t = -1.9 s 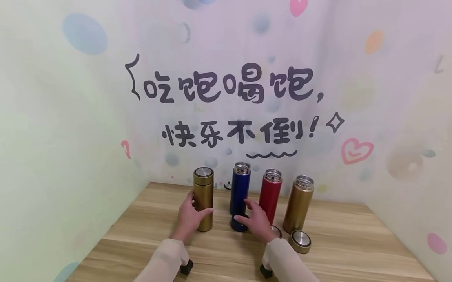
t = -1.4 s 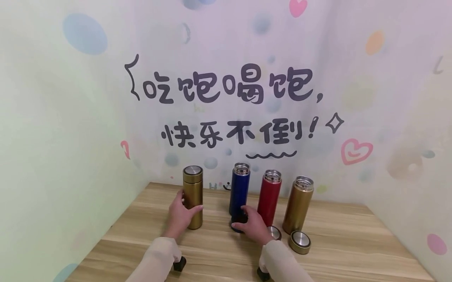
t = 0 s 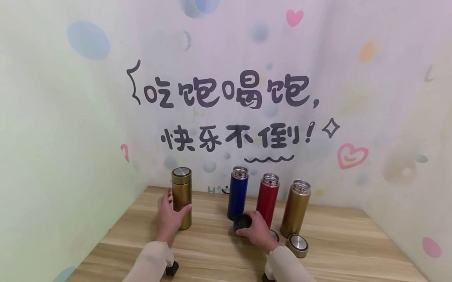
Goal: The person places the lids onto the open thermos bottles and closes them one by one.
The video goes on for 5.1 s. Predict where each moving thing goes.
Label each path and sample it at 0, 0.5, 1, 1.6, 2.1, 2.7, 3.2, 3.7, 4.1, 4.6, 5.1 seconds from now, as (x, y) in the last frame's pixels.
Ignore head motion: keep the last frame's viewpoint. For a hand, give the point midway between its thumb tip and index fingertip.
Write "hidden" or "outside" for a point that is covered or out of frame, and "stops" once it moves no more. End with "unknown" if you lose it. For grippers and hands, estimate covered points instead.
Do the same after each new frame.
blue thermos bottle: (238, 193) (238, 193) (238, 193) (238, 193) (238, 193) (238, 194) (237, 196) (236, 200) (236, 204) (238, 209) (239, 213)
blue thermos lid: (243, 224) (249, 227) (258, 234) (266, 241) (266, 243) (269, 245) (269, 240) (267, 230) (266, 223) (266, 215) (267, 210)
left hand: (179, 196) (177, 196) (203, 196) (229, 185) (236, 183) (235, 184) (236, 186) (235, 189) (236, 192) (238, 196) (240, 200)
right hand: (239, 222) (245, 224) (252, 231) (260, 238) (261, 239) (263, 241) (265, 235) (264, 225) (264, 218) (265, 212) (266, 206)

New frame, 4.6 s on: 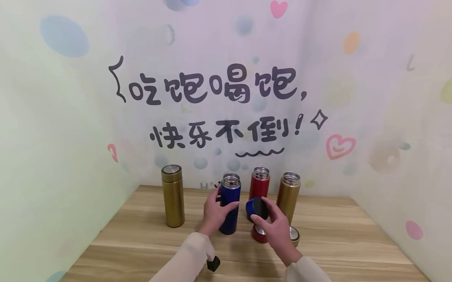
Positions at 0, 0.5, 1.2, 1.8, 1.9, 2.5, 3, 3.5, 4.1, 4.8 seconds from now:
blue thermos bottle: (230, 204) (231, 208) (234, 213) stops
blue thermos lid: (257, 209) (258, 204) (257, 194) (250, 185) (248, 184) (243, 184) (240, 184) stops
left hand: (229, 192) (231, 196) (234, 199) (236, 201) stops
right hand: (256, 205) (257, 200) (256, 190) (249, 181) (247, 180) (240, 178) (236, 178) (235, 178) (234, 182) (233, 182)

